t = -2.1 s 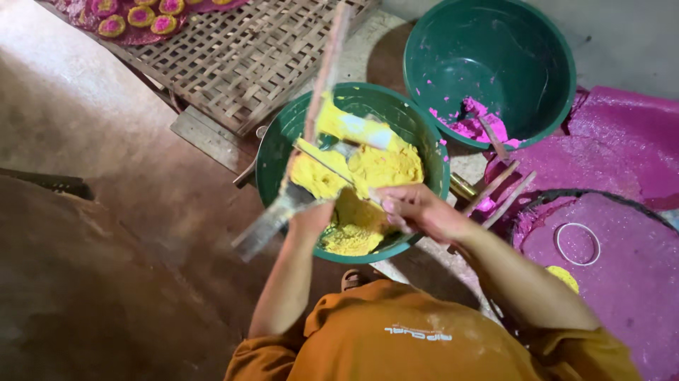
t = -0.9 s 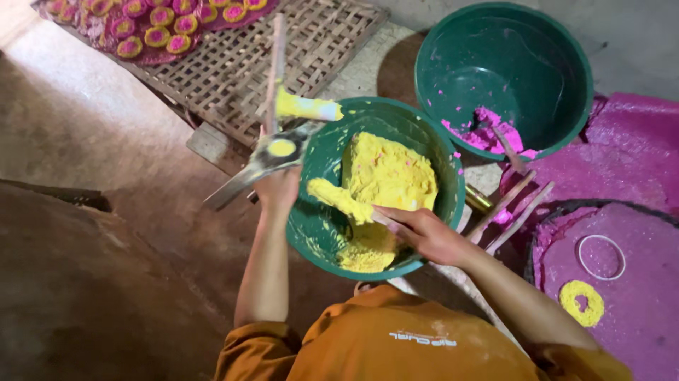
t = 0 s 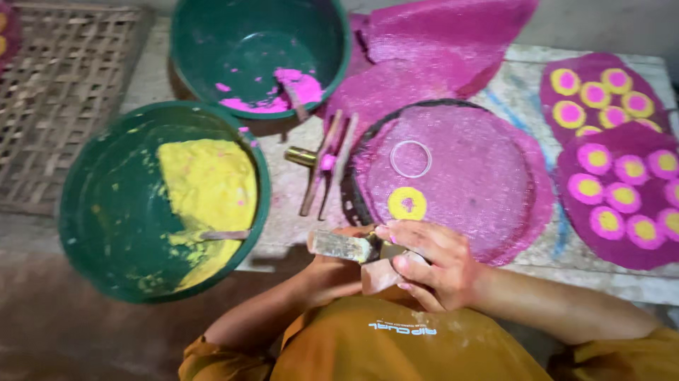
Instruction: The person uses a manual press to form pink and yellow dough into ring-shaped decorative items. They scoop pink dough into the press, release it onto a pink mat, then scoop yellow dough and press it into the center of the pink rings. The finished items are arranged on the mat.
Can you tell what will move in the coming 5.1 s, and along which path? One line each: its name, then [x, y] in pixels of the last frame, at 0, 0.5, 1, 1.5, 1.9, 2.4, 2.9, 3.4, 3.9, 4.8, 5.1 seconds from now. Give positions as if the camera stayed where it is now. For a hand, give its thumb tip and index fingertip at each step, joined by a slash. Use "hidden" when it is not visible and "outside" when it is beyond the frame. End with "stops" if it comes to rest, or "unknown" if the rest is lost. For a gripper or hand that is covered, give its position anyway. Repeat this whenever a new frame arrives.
dough press barrel half with brass nozzle: [345, 247] [458, 173] [521, 155] [512, 151] [426, 180] [417, 154] [425, 157] [413, 164] [523, 178] [436, 141] [409, 123]
dough press plunger with wooden handle: [384, 273] [505, 168] [563, 164] [557, 162] [464, 173] [442, 140] [450, 144] [439, 151] [572, 181] [464, 129] [430, 109]
thin white guide ring: [411, 159] [411, 159] [411, 159] [406, 165] [411, 163] [411, 163] [411, 163] [411, 163] [417, 168] [416, 123] [416, 123]
round black tray lined with pink mat: [448, 182] [460, 173] [454, 166] stops
left hand: [381, 284]/[396, 247] [422, 188]/[437, 150] [370, 153]/[373, 128] [397, 185]/[400, 177] [365, 100]/[419, 82] [364, 99]/[373, 91] [377, 99]/[388, 100] [370, 100]/[380, 100] [410, 200]/[427, 143] [380, 59]/[409, 67] [350, 51]/[369, 66]
right hand: [396, 277]/[394, 254] [512, 243]/[493, 205] [522, 222]/[512, 199] [516, 216]/[507, 192] [490, 198]/[457, 230] [472, 152]/[464, 198] [469, 154]/[477, 188] [460, 168]/[464, 206] [600, 208]/[547, 201] [483, 149]/[472, 188] [449, 120]/[451, 154]

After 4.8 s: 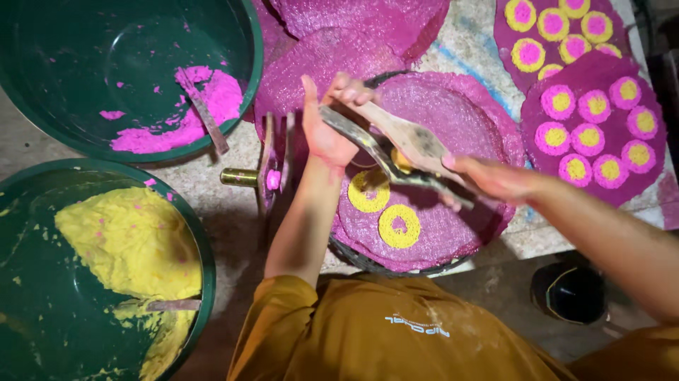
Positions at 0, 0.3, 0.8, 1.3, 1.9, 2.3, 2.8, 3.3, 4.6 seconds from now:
dough press barrel half with brass nozzle: [393, 164] [357, 147] [368, 131] [383, 140] [524, 159] [493, 189] [438, 342] [166, 378] outside
dough press plunger with wooden handle: [421, 145] [377, 125] [387, 114] [411, 125] [557, 154] [525, 197] outside outside outside
flat spatula coated in yellow dough: [168, 305] [168, 305] [168, 305] [168, 305] [168, 305] [168, 305] [168, 305] hidden [145, 316]
thin white guide ring: [366, 148] [366, 148] [366, 148] [366, 148] [369, 144] [388, 104] stops
left hand: [301, 83]/[340, 88] [260, 73]/[290, 89] [288, 61]/[310, 80] [318, 81]/[340, 83] [380, 167]/[370, 111] [467, 204]/[485, 127] [436, 331]/[451, 315] [270, 362]/[272, 337] [10, 374]/outside
right hand: [446, 157]/[442, 196] [402, 137]/[411, 165] [411, 127]/[418, 133] [441, 134]/[444, 151] [570, 194]/[524, 194] [526, 242]/[511, 243] outside/[562, 338] [414, 359]/[401, 323] [177, 295]/[154, 303]

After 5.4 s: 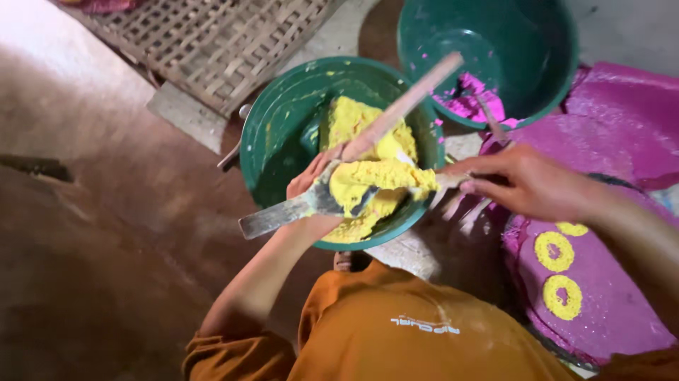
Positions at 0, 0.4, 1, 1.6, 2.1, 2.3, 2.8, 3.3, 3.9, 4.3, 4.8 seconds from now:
dough press barrel half with brass nozzle: [334, 194] [371, 206] [344, 189] [336, 187] [310, 146] [327, 154] [271, 124] [466, 246] [633, 319] outside outside
dough press plunger with wooden handle: [373, 132] [422, 164] [384, 138] [366, 132] [311, 86] [303, 73] [282, 64] [665, 247] outside outside outside
flat spatula coated in yellow dough: [424, 180] [405, 208] [426, 200] [393, 191] [368, 205] [376, 150] [369, 199] [387, 206] [408, 213] stops
round black tray lined with pink mat: [599, 270] [599, 270] [599, 270] [599, 270] [599, 270] [599, 270] [599, 270] [599, 270] [599, 270] [598, 275] [575, 277]
left hand: [363, 194]/[352, 158] [390, 204]/[393, 177] [370, 204]/[361, 155] [355, 183]/[347, 145] [332, 141]/[315, 110] [339, 151]/[322, 128] [305, 142]/[296, 126] [484, 280]/[507, 240] [617, 376]/[636, 350] [624, 200]/[635, 179] [508, 240]/[514, 220]
right hand: [466, 193]/[441, 173] [440, 215]/[426, 199] [487, 221]/[477, 212] [432, 204]/[419, 192] [402, 225]/[384, 202] [406, 176]/[395, 155] [411, 224]/[384, 199] outside/[662, 187] outside outside outside

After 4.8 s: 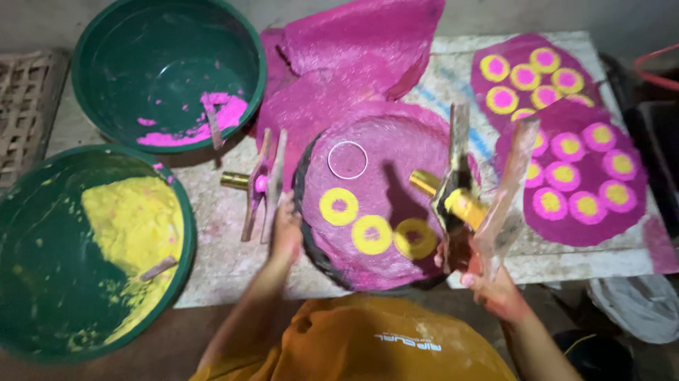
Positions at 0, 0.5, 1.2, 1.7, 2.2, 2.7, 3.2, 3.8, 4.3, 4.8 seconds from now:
dough press barrel half with brass nozzle: [454, 196] [432, 194] [306, 246] [325, 200] [305, 203] [290, 182] [396, 210] [434, 191] [339, 186] [310, 160]
dough press plunger with wooden handle: [499, 217] [484, 213] [349, 229] [356, 180] [325, 184] [316, 174] [429, 203] [480, 197] [370, 174] [330, 145]
thin white guide ring: [347, 160] [333, 193] [324, 212] [324, 212] [324, 212] [324, 212] [324, 212] [338, 163] [311, 154] [311, 154]
left hand: [301, 213]/[296, 193] [319, 226]/[324, 206] [232, 174]/[281, 145] [262, 141]/[273, 122] [243, 146]/[259, 139] [235, 125]/[251, 125] [308, 194]/[316, 153] [331, 188]/[333, 137] [261, 113]/[314, 97] [249, 98]/[262, 106]
right hand: [466, 280]/[451, 239] [440, 279]/[426, 236] [388, 253]/[354, 272] [397, 198]/[391, 234] [350, 199]/[355, 241] [335, 196]/[345, 219] [455, 228]/[430, 239] [500, 233]/[439, 234] [407, 198]/[393, 227] [352, 156]/[366, 193]

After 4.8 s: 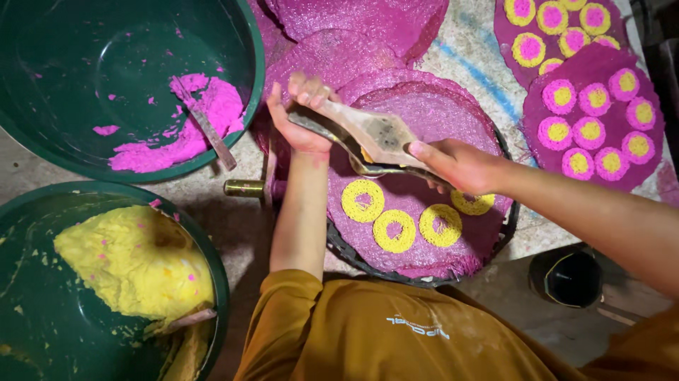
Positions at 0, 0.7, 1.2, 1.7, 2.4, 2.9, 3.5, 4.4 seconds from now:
dough press barrel half with brass nozzle: [363, 157] [362, 146] [480, 135] [534, 185] [423, 217] [393, 201] [387, 188] [544, 208]
dough press plunger with wooden handle: [384, 135] [380, 133] [516, 131] [570, 191] [451, 200] [411, 182] [407, 178] [570, 208]
thin white guide ring: [372, 156] [372, 156] [369, 158] [413, 181] [404, 200] [404, 200] [404, 200] [430, 184]
left hand: [274, 88]/[292, 97] [284, 80]/[298, 92] [376, 153]/[350, 113] [416, 202]/[405, 150] [344, 134]/[391, 135] [302, 131]/[328, 150] [303, 122]/[325, 145] [427, 207]/[422, 149]
right hand: [416, 148]/[425, 181] [408, 146]/[415, 168] [539, 161]/[504, 178] [591, 240]/[523, 220] [478, 210]/[471, 243] [438, 195]/[443, 206] [431, 193]/[435, 193] [576, 241]/[532, 241]

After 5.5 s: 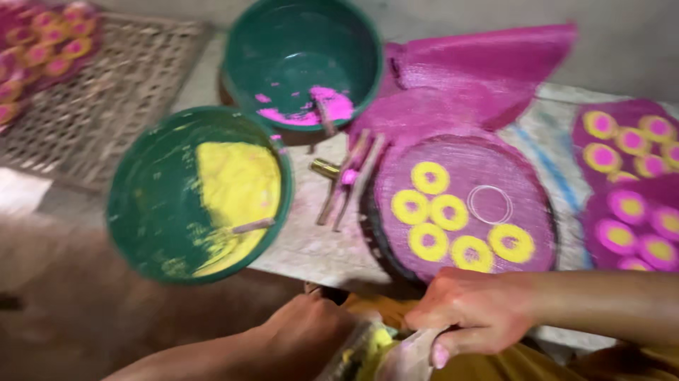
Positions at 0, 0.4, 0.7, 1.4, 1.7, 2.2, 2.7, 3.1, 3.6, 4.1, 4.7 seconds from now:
dough press barrel half with brass nozzle: [361, 347] [144, 288] [138, 257] [108, 244] [132, 239] [120, 207] [164, 215] [137, 209] [118, 206] [107, 202] [125, 198]
dough press plunger with wooden handle: [408, 358] [254, 247] [160, 189] [131, 172] [174, 175] [115, 139] [178, 153] [144, 159] [110, 154] [93, 145] [105, 134]
flat spatula coated in yellow dough: [246, 228] [246, 228] [246, 228] [254, 163] [213, 146] [214, 155] [219, 185] [188, 188] [188, 198] [205, 191] [197, 159]
left hand: [343, 344]/[355, 334] [207, 320]/[223, 302] [166, 270]/[172, 253] [136, 254]/[130, 224] [156, 257]/[160, 239] [152, 212]/[152, 193] [178, 202]/[141, 166] [163, 208]/[150, 184] [147, 204]/[130, 184] [138, 197]/[115, 172] [145, 190]/[115, 172]
right hand: [438, 368]/[449, 334] [281, 200]/[262, 206] [230, 206]/[211, 171] [254, 161]/[254, 168] [231, 139]/[195, 131] [232, 169]/[199, 149] [225, 185]/[221, 176] [223, 192]/[186, 173] [218, 214]/[197, 203] [220, 201]/[223, 221] [228, 181]/[214, 161]

